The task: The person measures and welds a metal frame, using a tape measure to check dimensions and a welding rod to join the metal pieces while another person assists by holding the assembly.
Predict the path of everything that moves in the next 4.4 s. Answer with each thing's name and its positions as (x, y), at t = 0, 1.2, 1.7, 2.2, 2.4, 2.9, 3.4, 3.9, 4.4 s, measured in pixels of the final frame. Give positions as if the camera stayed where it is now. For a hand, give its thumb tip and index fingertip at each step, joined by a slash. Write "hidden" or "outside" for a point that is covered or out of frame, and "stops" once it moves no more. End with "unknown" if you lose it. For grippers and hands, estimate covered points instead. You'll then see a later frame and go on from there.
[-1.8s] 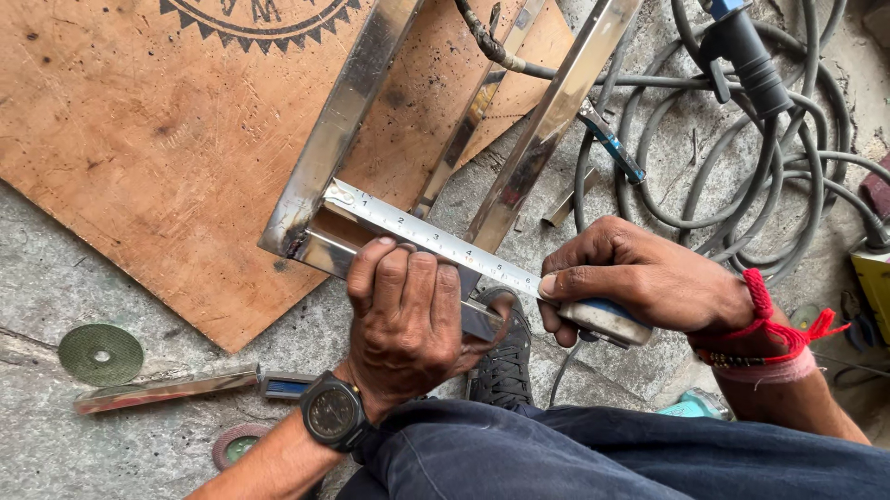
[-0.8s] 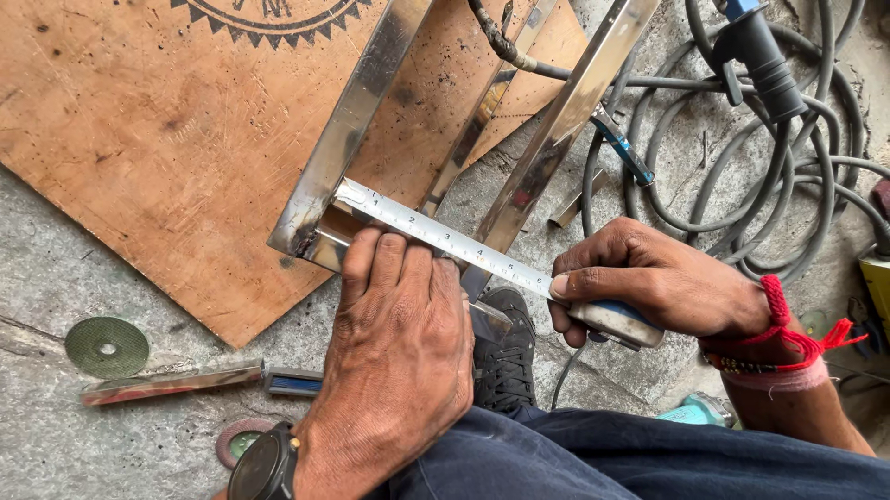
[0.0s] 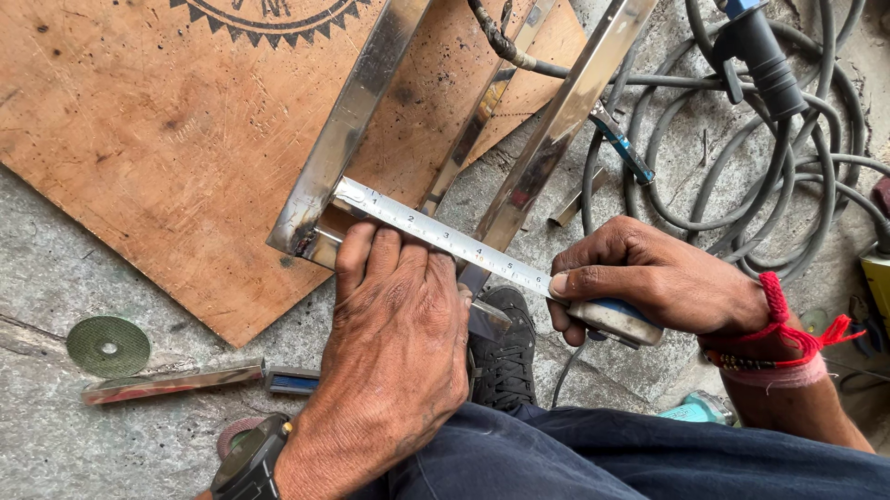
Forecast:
steel tube frame with tray: (445, 132) (433, 105) (427, 128) (417, 150) (416, 152) (416, 154) (414, 158) (398, 162) (414, 145)
blue and white tape measure: (613, 321) (551, 288) stops
blue and black welding electrode holder with rod: (758, 56) (760, 17) (825, 371) (750, 416) (744, 415) (756, 414) (739, 414) (756, 414) (806, 373)
left hand: (463, 301)/(440, 256) (441, 297)/(439, 299) (445, 288)/(442, 298) (445, 291)/(451, 293) (448, 289)/(448, 302) (454, 291)/(456, 286) (454, 294)/(453, 295) (456, 307)/(462, 301) (441, 299)/(423, 298)
right hand: (561, 283)/(567, 330) (752, 28)/(771, 5) (752, 376)/(771, 342) (705, 422)/(714, 342) (714, 439)/(752, 333) (693, 413)/(704, 344) (703, 429)/(733, 331) (710, 410)/(726, 345) (744, 370)/(781, 327)

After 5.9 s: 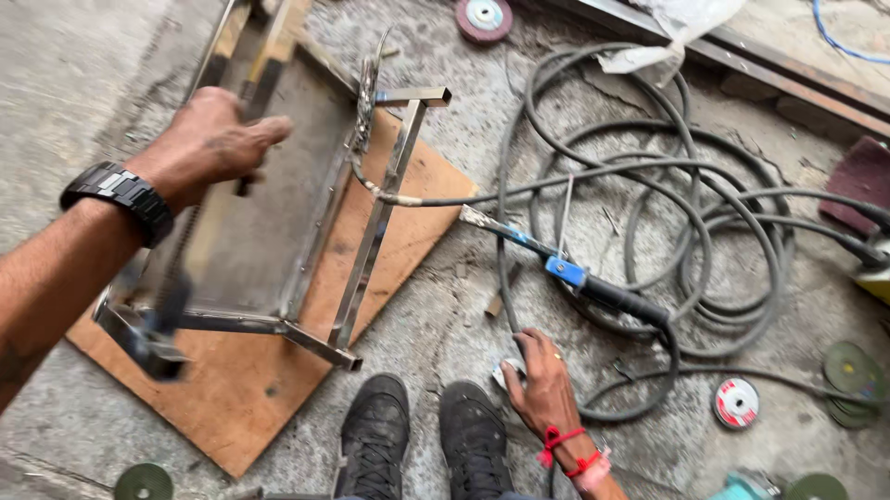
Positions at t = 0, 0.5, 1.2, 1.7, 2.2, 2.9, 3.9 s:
steel tube frame with tray: (264, 208) (249, 183) (234, 200) (240, 203) (220, 213) (230, 176) (221, 189)
blue and white tape measure: (506, 372) (508, 373) (510, 374) (502, 369) (495, 337) (364, 301) (607, 185)
left hand: (286, 123)/(259, 150) (163, 114)/(146, 110) (214, 328)/(232, 293) (252, 319)/(240, 304) (261, 306)/(217, 293) (285, 289)/(226, 231) (277, 301)/(247, 250)
right hand: (506, 362)/(519, 333) (460, 312)/(472, 279) (513, 400)/(485, 361) (503, 355)/(486, 346) (523, 319)/(482, 285) (338, 316)/(391, 261) (547, 182)/(567, 141)

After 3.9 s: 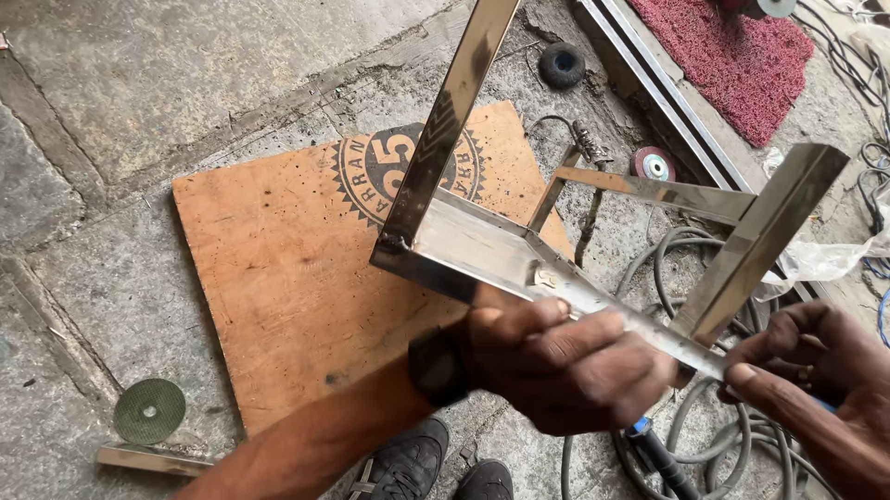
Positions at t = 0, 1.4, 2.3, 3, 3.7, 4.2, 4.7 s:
steel tube frame with tray: (542, 243) (523, 261) (543, 281) (549, 282) (591, 283) (547, 281) (566, 269)
blue and white tape measure: (814, 410) (830, 445) (782, 461) (770, 463) (767, 461) (767, 460) (814, 492)
left hand: (666, 407)/(662, 353) (598, 415)/(599, 403) (602, 470)/(550, 422) (570, 487)/(523, 430) (669, 497)/(630, 431) (556, 494)/(567, 419) (584, 482)/(595, 432)
right hand: (749, 372)/(777, 349) (777, 413)/(783, 416) (706, 426)/(719, 433) (700, 430)/(696, 433) (707, 436)/(705, 443) (707, 436)/(705, 443) (746, 467)/(733, 466)

